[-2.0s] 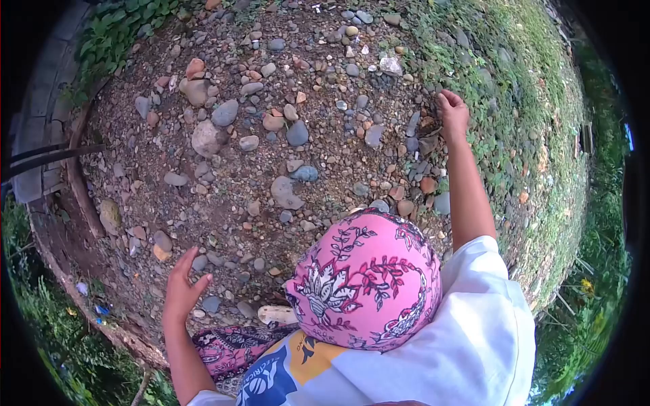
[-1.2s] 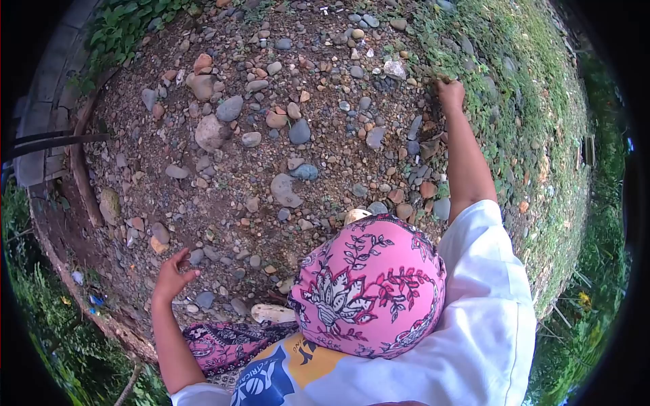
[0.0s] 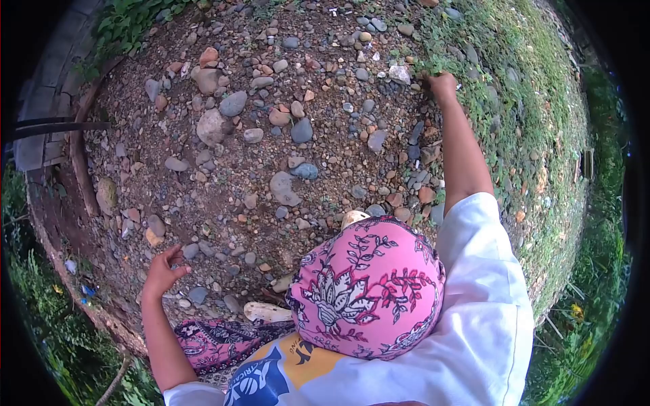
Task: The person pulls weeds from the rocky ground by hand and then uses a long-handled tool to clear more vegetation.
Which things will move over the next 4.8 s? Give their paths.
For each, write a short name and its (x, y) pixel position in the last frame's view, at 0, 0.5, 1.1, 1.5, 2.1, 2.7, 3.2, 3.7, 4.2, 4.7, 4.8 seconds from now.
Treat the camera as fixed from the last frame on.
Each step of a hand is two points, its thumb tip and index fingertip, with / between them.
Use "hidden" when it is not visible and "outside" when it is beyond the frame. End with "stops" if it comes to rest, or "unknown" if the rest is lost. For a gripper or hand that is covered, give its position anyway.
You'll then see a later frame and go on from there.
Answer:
bunch of green leafy weeds: (437, 65) (457, 69) (412, 68) (445, 63) (414, 52) (416, 50) (414, 50) (426, 35) (405, 48) (416, 45) (409, 51)
right hand: (420, 73)/(431, 78) (438, 68)/(439, 70) (417, 80)/(419, 76) (438, 68)/(438, 72) (419, 62)/(426, 59) (431, 61)/(430, 58) (426, 59)/(424, 55) (422, 49)/(425, 48) (410, 59)/(409, 49) (414, 58)/(416, 53) (409, 60)/(410, 54)

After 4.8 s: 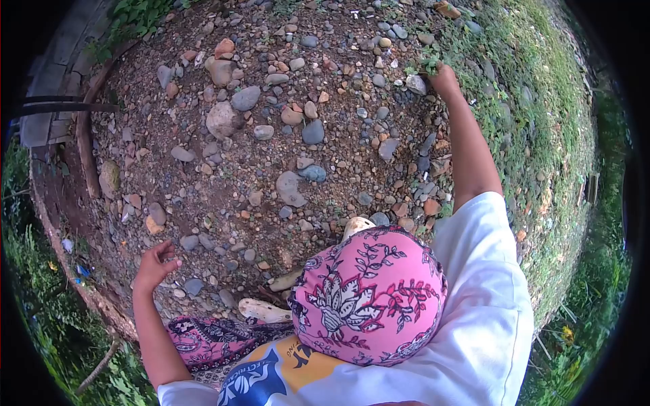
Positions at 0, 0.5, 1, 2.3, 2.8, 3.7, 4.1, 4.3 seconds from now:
bunch of green leafy weeds: (430, 62) (426, 58) (413, 63) (425, 127) (476, 121) (466, 99) (488, 106) (485, 100)
right hand: (427, 70)/(429, 64) (418, 68)/(421, 66) (407, 65)/(413, 61) (428, 128)/(434, 125) (463, 133)/(473, 130) (458, 110)/(469, 109) (470, 111)/(473, 112) (469, 107)/(476, 109)

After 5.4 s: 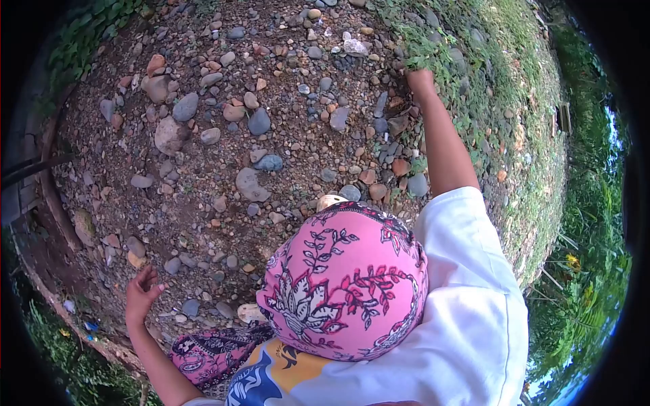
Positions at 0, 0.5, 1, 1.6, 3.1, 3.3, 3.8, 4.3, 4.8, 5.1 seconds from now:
bunch of green leafy weeds: (418, 58) (462, 147) (419, 132) (449, 120) (432, 164) (436, 163) (456, 137) (450, 128) (465, 129) (437, 119)
right hand: (402, 66)/(409, 65) (444, 157)/(444, 150) (418, 139)/(418, 130) (426, 121)/(436, 122) (418, 163)/(416, 161) (421, 162)/(419, 161) (441, 142)/(451, 140) (444, 135)/(450, 135) (449, 131)/(455, 127) (428, 126)/(440, 121)

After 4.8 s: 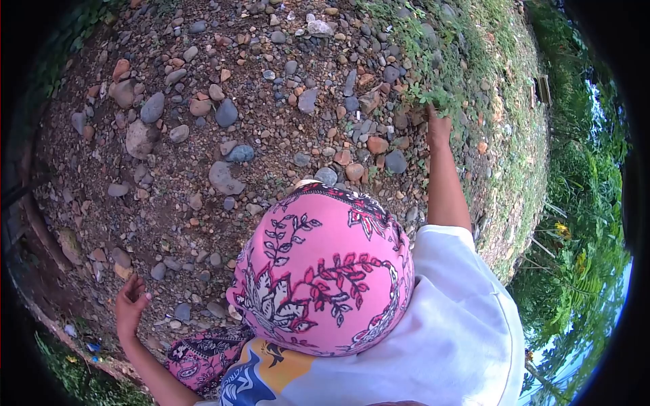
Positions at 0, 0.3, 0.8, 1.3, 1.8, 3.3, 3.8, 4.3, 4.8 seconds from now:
bunch of green leafy weeds: (440, 101) (410, 93) (417, 97) (433, 96) (399, 106) (442, 109) (464, 116) (435, 96) (429, 93)
right hand: (423, 105)/(430, 100) (401, 102)/(414, 95) (411, 99)/(413, 97) (417, 98)/(425, 95) (405, 107)/(406, 98) (434, 118)/(439, 120) (446, 115)/(451, 112) (429, 109)/(435, 109) (428, 102)/(430, 103)

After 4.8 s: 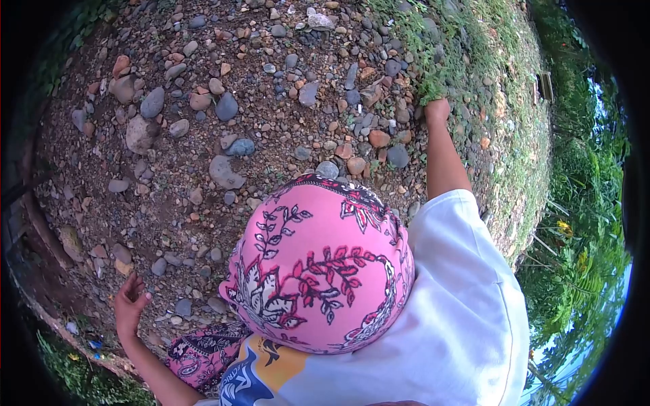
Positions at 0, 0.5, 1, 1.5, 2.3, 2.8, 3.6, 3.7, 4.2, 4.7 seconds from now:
bunch of green leafy weeds: (432, 87) (437, 87) (465, 88) (442, 108) (451, 80) (419, 56) (446, 68) (458, 70) (441, 62) (429, 45)
right hand: (430, 96)/(432, 97) (431, 99)/(436, 101) (446, 85)/(451, 84) (440, 114)/(442, 107) (433, 83)/(436, 81) (415, 68)/(422, 70) (428, 72)/(435, 68) (438, 72)/(445, 68) (425, 73)/(431, 73) (423, 52)/(428, 51)

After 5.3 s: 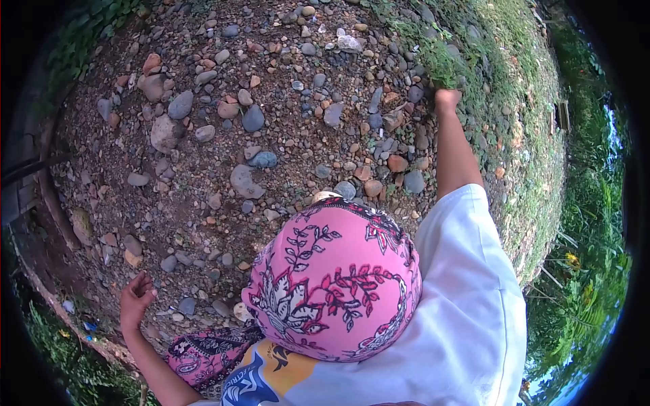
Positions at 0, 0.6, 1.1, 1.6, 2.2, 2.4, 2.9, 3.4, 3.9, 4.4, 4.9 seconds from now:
bunch of green leafy weeds: (442, 71) (445, 65) (437, 55) (439, 57) (446, 61) (477, 62) (438, 57) (441, 57) (466, 58) (421, 41) (425, 38)
right hand: (437, 80)/(440, 78) (437, 81)/(446, 81) (440, 67)/(443, 68) (443, 70)/(445, 73) (442, 70)/(449, 70) (460, 69)/(465, 65) (428, 72)/(434, 70) (432, 68)/(440, 66) (451, 60)/(453, 58) (407, 55)/(423, 59) (416, 47)/(424, 51)

